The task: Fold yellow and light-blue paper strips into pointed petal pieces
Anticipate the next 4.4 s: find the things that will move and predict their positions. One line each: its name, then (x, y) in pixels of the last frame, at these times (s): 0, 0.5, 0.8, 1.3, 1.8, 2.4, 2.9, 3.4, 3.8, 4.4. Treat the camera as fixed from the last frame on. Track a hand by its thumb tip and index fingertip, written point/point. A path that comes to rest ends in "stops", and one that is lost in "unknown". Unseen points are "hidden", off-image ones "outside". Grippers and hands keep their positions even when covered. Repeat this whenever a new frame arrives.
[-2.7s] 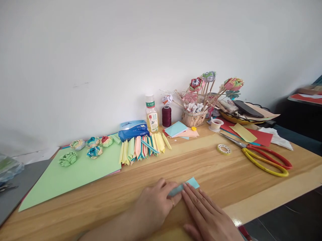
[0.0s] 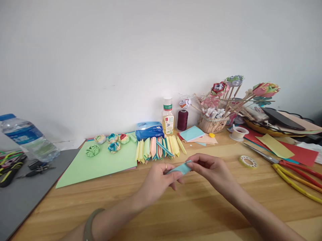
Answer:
light-blue folded paper strip: (180, 170) (187, 160) (190, 161) (190, 163) (193, 164) (196, 173) (193, 181) (195, 181) (191, 183) (187, 184)
left hand: (184, 170)/(182, 178) (177, 160)/(176, 161) (174, 160)/(174, 158) (174, 160)/(172, 158) (174, 163)/(172, 162) (177, 175)/(185, 183) (181, 186)/(185, 190) (185, 200)/(191, 193) (184, 201)/(192, 190) (171, 207)/(184, 196)
right hand: (187, 161)/(187, 166) (203, 160)/(202, 161) (206, 161)/(204, 160) (210, 160)/(206, 162) (212, 159)/(209, 165) (224, 171)/(217, 175) (207, 179)/(204, 182) (216, 185)/(202, 182) (202, 211)/(186, 185) (207, 199)/(193, 176)

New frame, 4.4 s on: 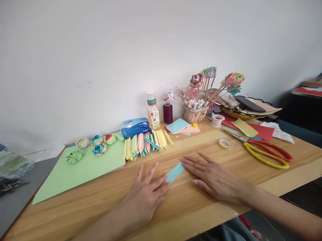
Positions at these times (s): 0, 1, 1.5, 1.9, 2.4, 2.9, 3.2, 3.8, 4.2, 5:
light-blue folded paper strip: (175, 172) (178, 171) (166, 171) (161, 185) (160, 185) (170, 174) stops
left hand: (161, 196)/(173, 183) (155, 188)/(163, 188) (166, 194)/(175, 181) (155, 187)/(162, 171) (155, 188)/(165, 183) (158, 186)/(168, 187) (162, 192)/(167, 189) (163, 197)/(164, 199) (165, 197)/(164, 198) (158, 186)/(164, 180)
right hand: (192, 182)/(179, 164) (191, 167)/(184, 165) (179, 172)/(172, 170) (173, 189)/(167, 186) (171, 191)/(159, 191) (173, 185)/(172, 188) (175, 188)/(171, 191) (175, 185)/(175, 191) (175, 184)/(175, 190) (174, 200)/(165, 188)

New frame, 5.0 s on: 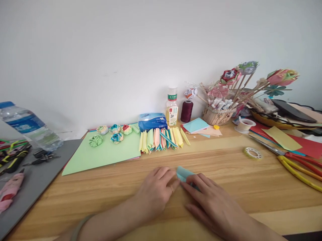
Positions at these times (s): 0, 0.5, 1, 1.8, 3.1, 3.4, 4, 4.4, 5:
light-blue folded paper strip: (188, 177) (193, 191) (195, 192) (195, 195) (189, 174) (184, 173) (181, 173) (181, 172) (188, 179)
left hand: (174, 184)/(179, 180) (177, 186)/(182, 180) (172, 181)/(180, 177) (175, 182)/(182, 176) (175, 185)/(185, 178) (177, 191)/(181, 187) (176, 191)/(177, 195) (178, 185)/(177, 189) (175, 186)/(177, 181)
right hand: (189, 203)/(180, 188) (188, 183)/(182, 187) (188, 172)/(185, 174) (188, 178)/(186, 180) (195, 189)/(192, 192) (191, 184)/(187, 188) (188, 180)/(189, 185) (188, 180)/(188, 185) (191, 206)/(185, 198)

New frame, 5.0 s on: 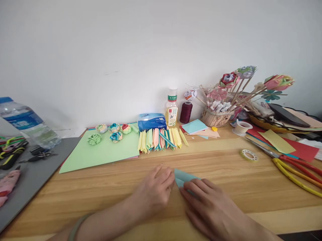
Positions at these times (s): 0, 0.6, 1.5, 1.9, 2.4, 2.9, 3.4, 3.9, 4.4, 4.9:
light-blue folded paper strip: (185, 179) (189, 188) (187, 193) (186, 192) (186, 194) (187, 193) (183, 181) (182, 180) (183, 178) (183, 177)
left hand: (173, 185)/(175, 181) (167, 182)/(176, 183) (169, 183)/(175, 179) (168, 182)/(176, 179) (167, 182)/(178, 180) (168, 182)/(176, 181) (173, 185)/(172, 185) (173, 182)/(169, 186) (175, 186)/(174, 186) (173, 182)/(174, 185)
right hand: (188, 206)/(182, 198) (183, 169)/(182, 172) (184, 175)/(183, 180) (183, 179)/(181, 182) (183, 180)/(180, 180) (191, 184)/(188, 184) (200, 186)/(195, 185) (200, 187)/(193, 186) (199, 181)/(196, 186) (198, 177)/(197, 183)

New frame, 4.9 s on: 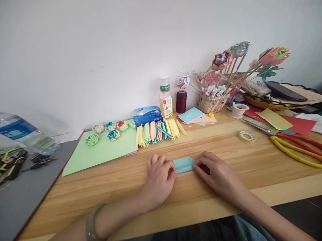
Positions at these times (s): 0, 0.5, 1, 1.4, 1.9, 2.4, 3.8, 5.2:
light-blue folded paper strip: (183, 165) (183, 165) (184, 165) (184, 165) (187, 165) (185, 165) (190, 176) (191, 170)
left hand: (173, 171)/(175, 173) (172, 169)/(173, 174) (172, 169)/(172, 174) (173, 168)/(172, 173) (173, 170)/(193, 165) (177, 172)/(189, 168) (181, 163)/(186, 163) (180, 171)/(181, 175)
right hand: (197, 164)/(197, 169) (198, 164)/(198, 170) (203, 172)/(193, 170) (209, 179)/(195, 172) (210, 174)/(195, 169) (193, 191)/(187, 171) (202, 164)/(187, 160) (205, 175)/(200, 175)

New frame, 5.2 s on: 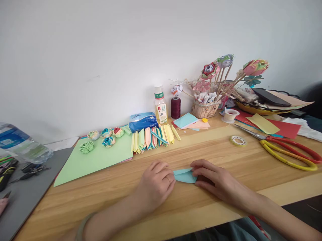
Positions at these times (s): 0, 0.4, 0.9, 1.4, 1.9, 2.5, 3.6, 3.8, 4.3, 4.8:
light-blue folded paper strip: (184, 176) (183, 173) (183, 173) (187, 173) (183, 174) (185, 173) (180, 176) (181, 175) (181, 171) (183, 170)
left hand: (174, 178)/(175, 181) (175, 178)/(175, 181) (172, 176)/(173, 179) (177, 186)/(187, 179) (183, 198)/(183, 180) (182, 197)/(182, 182) (172, 175)/(175, 177) (172, 176)/(176, 179) (171, 179)/(182, 176) (166, 181)/(179, 177)
right hand: (198, 180)/(193, 181) (195, 172)/(195, 179) (192, 169)/(197, 175) (194, 166)/(199, 168) (194, 200)/(181, 174) (204, 186)/(191, 165) (184, 168)/(187, 173) (184, 168)/(186, 172) (184, 164)/(188, 163) (189, 160)/(191, 162)

